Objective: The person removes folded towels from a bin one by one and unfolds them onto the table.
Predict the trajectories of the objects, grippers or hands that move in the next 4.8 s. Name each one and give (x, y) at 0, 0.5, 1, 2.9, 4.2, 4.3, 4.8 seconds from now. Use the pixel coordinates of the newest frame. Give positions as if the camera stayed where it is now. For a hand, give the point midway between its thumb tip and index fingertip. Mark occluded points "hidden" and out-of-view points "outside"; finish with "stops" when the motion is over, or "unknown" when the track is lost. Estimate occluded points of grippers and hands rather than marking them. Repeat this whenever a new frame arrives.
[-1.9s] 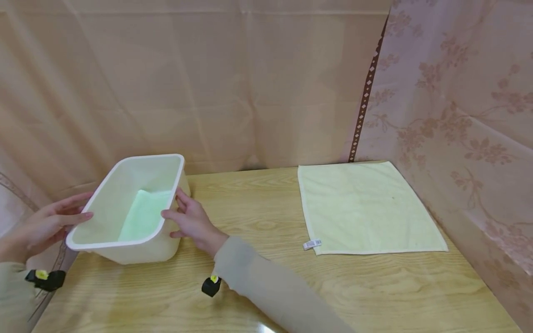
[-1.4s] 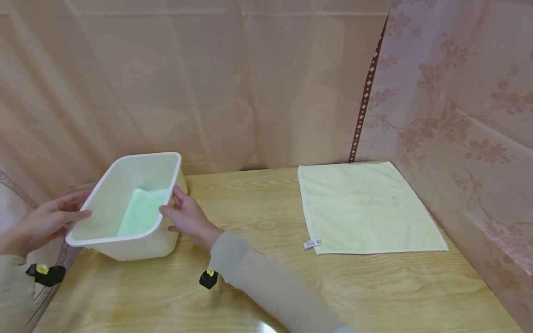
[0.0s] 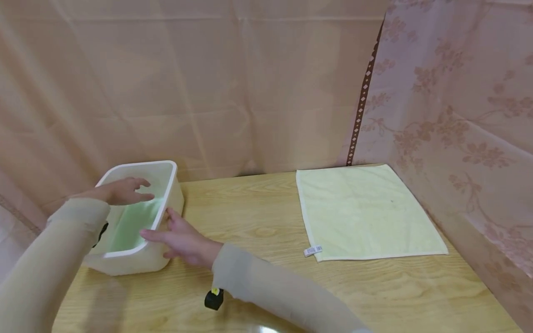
white plastic bin: (129, 217) (128, 218) (121, 218) (115, 220) (116, 224) (117, 220) (119, 220)
light green towel: (136, 224) (136, 225) (137, 228) (139, 227) (123, 167) (123, 160) (131, 147)
left hand: (150, 191) (161, 207) (164, 211) (157, 209) (130, 145) (129, 141) (133, 124)
right hand: (150, 220) (151, 217) (150, 219) (150, 221) (155, 218) (155, 217) (184, 183)

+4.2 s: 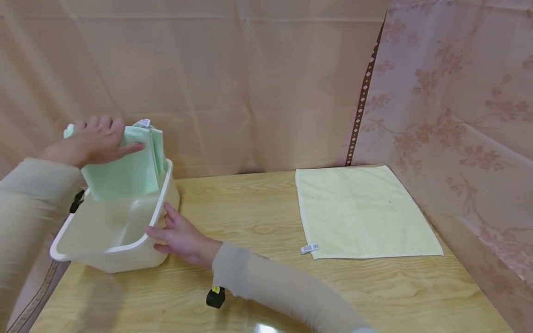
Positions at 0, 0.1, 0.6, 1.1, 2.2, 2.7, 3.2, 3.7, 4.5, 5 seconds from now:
light green towel: (123, 164) (123, 158) (129, 144) (191, 155) (252, 188) (263, 186) stops
left hand: (131, 142) (130, 138) (134, 122) (194, 133) (258, 166) (269, 164) (273, 167) (280, 184) (282, 198) (281, 195)
right hand: (154, 213) (154, 212) (184, 180) (232, 151) (277, 190) (287, 188) (291, 189) (291, 186) (284, 194) (283, 194)

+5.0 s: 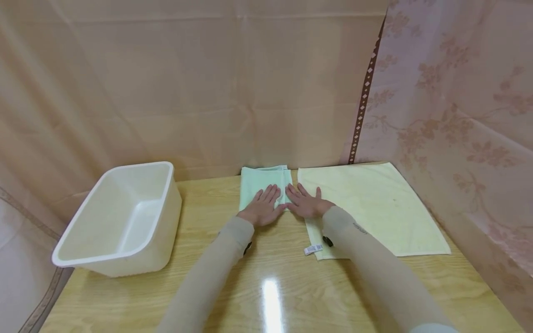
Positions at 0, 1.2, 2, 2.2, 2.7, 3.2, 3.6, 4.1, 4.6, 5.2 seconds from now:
light green towel: (265, 188) (250, 192) stops
left hand: (283, 196) (207, 192) (216, 188) (212, 189) (210, 184) (211, 182) stops
right hand: (286, 195) (286, 196) (287, 178) (289, 179) (287, 177) (287, 176) (286, 176) (280, 177) (277, 175) unknown

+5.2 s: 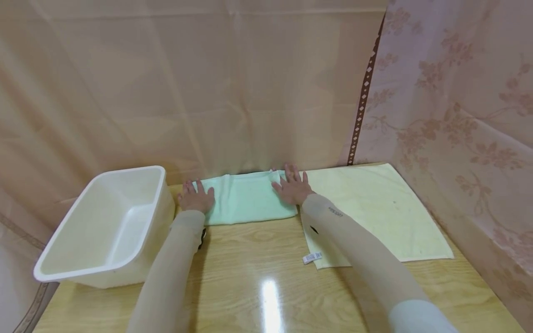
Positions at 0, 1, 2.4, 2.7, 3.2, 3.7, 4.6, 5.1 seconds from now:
light green towel: (247, 198) (247, 198) (246, 198) (247, 199) (247, 201) (248, 202) (242, 204) (246, 224)
left hand: (205, 183) (207, 177) (210, 188) (211, 188) (212, 185) (213, 184) (229, 225) (208, 271)

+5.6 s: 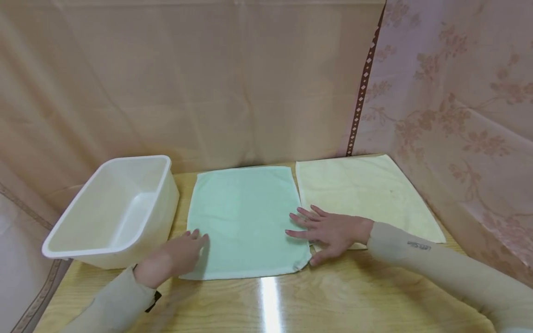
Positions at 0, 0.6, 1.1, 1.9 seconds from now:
right hand: (298, 245) (286, 226) (285, 212) unknown

